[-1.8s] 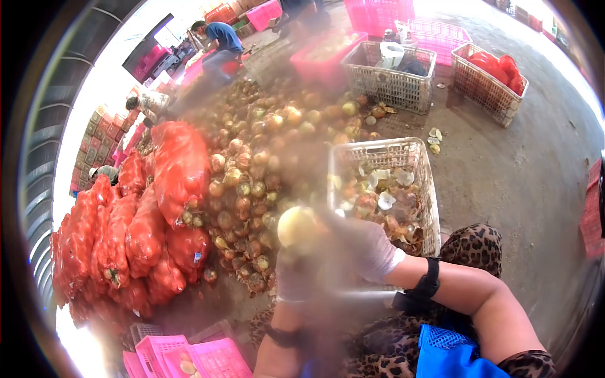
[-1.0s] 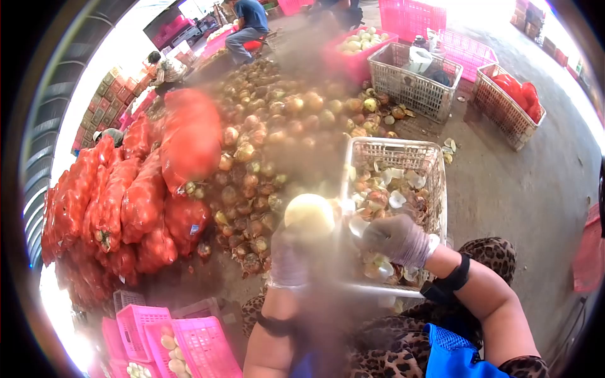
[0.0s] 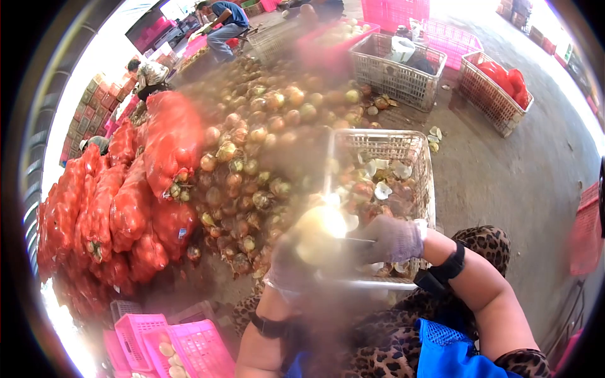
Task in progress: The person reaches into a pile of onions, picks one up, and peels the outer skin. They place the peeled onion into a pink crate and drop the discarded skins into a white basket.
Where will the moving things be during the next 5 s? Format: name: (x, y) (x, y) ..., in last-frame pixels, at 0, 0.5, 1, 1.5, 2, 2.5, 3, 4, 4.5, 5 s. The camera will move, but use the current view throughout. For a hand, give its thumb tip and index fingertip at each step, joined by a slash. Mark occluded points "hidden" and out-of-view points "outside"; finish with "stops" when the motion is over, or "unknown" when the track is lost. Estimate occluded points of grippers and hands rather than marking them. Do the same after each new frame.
pale peeled onion: (320, 233) (345, 228) (367, 219) (354, 227) hidden hidden hidden hidden hidden hidden
yellow-brown onion: hidden hidden hidden hidden hidden hidden (212, 229) (283, 208) (284, 218) (289, 227)
small paring knife: (357, 240) (367, 205) (374, 174) (374, 176) (361, 212) (374, 207) (285, 235) hidden hidden hidden
left hand: (292, 230)/(322, 215) (325, 239)/(336, 214) (363, 250)/(354, 207) (337, 236)/(324, 198) (215, 266)/(209, 264) (240, 256)/(236, 260) (197, 248)/(217, 216) (303, 229)/(273, 180) (290, 242)/(289, 197) (293, 242)/(293, 204)
right hand: (353, 254)/(341, 248) (362, 229)/(356, 204) (370, 204)/(365, 201) (389, 188)/(383, 170) (373, 225)/(367, 210) (378, 223)/(375, 215) (281, 250)/(273, 224) (343, 236)/(341, 228) (352, 227)/(352, 223) (332, 264)/(325, 255)

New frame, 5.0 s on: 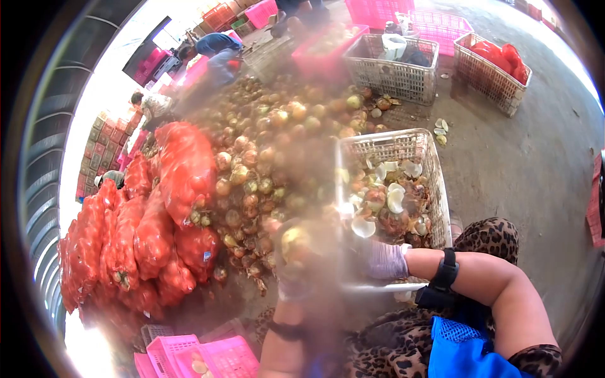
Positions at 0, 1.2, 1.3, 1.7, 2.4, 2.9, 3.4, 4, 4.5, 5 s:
yellow-brown onion: (298, 245) (328, 229) (329, 228) (334, 232) (327, 232) (301, 223) (284, 217) (307, 214) (344, 212) (353, 215)
left hand: (302, 258)/(300, 222) (320, 234)/(322, 204) (327, 232)/(325, 208) (349, 250)/(327, 212) (342, 257)/(318, 211) (311, 243)/(289, 200) (277, 231)/(287, 202) (302, 231)/(303, 208) (337, 228)/(327, 201) (334, 211)/(345, 202)
right hand: (346, 274)/(339, 265) (350, 246)/(341, 216) (354, 238)/(346, 212) (359, 256)/(349, 220) (362, 249)/(347, 213) (360, 244)/(360, 246) (344, 259)/(341, 250) (346, 247)/(339, 235) (362, 234)/(358, 223) (366, 239)/(359, 221)

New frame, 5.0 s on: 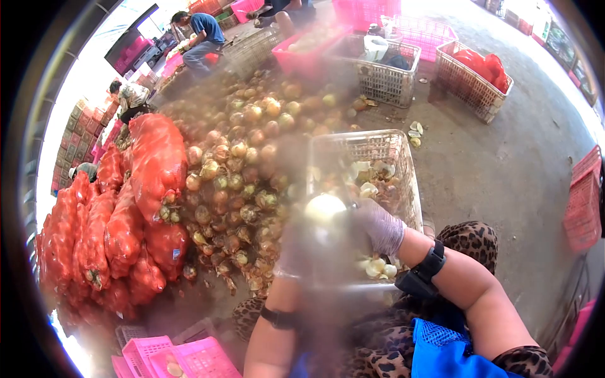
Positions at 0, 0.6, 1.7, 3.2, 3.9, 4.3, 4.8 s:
yellow-brown onion: (324, 214) (189, 298) hidden hidden hidden hidden hidden
left hand: (305, 209)/(316, 200) (178, 306)/(180, 285) (228, 292)/(228, 283) (259, 292)/(256, 277) (332, 295)/(318, 268) (332, 289)/(321, 260) (338, 260)/(319, 235)
right hand: (338, 239)/(330, 220) (343, 241)/(348, 240) (364, 256)/(361, 254) (354, 242)/(344, 237) (342, 291)/(328, 271) (363, 265)/(362, 231) (345, 246)/(337, 242)

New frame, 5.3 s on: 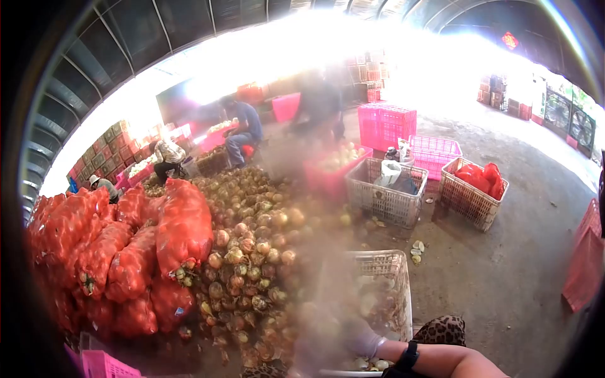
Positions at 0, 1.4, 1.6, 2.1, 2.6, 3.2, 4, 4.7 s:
pale peeled onion: hidden (329, 335) (323, 334) (288, 355) hidden hidden hidden hidden
small paring knife: hidden hidden hidden hidden (357, 328) (341, 320) (338, 326) (304, 313)
left hand: (330, 331)/(330, 322) (330, 341)/(328, 324) (322, 338)/(325, 324) (279, 358)/(283, 346) outside (236, 324)/(225, 316) (259, 329)/(254, 320) (238, 307)/(260, 307)
right hand: (384, 332)/(371, 315) (336, 332)/(333, 319) (351, 312)/(348, 294) (363, 320)/(358, 314) (363, 337)/(360, 334) (347, 332)/(345, 328) (343, 335)/(341, 328) (308, 328)/(306, 326)

